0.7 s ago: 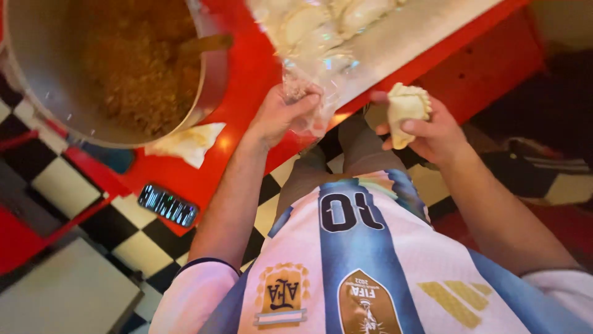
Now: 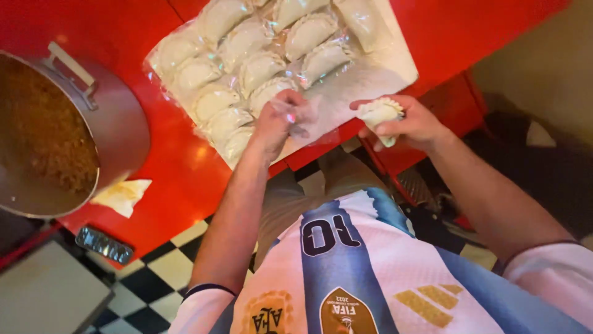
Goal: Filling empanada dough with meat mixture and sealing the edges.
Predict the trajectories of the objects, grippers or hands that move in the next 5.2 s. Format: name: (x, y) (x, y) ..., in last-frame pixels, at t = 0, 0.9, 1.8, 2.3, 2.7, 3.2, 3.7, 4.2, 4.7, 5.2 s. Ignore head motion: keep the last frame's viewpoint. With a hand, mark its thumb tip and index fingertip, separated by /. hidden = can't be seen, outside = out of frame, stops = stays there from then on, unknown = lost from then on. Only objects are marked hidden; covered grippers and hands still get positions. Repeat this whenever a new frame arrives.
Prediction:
crimped raw empanada: (381, 117) (381, 104) (330, 136) (277, 132) (275, 117) (273, 108) (253, 140) (247, 138) (259, 125) (259, 125)
clear plastic sheet: (306, 119) (318, 99) (289, 144) (257, 149) (254, 140) (251, 138) (247, 133) (248, 125) (249, 110) (260, 120)
left hand: (304, 113)/(302, 108) (297, 117)/(296, 111) (295, 157)/(291, 157) (269, 156)/(272, 152) (260, 149)/(261, 147) (262, 151)/(267, 152) (266, 155)/(264, 158) (241, 122)/(235, 123) (242, 119)/(234, 117) (250, 122)/(243, 106)
right hand: (379, 129)/(361, 108) (390, 120)/(364, 103) (338, 145)/(322, 130) (292, 140)/(275, 123) (288, 128)/(276, 117) (285, 122)/(271, 101) (267, 149)/(256, 132) (261, 142)/(246, 128) (264, 103)/(265, 72) (283, 111)/(275, 106)

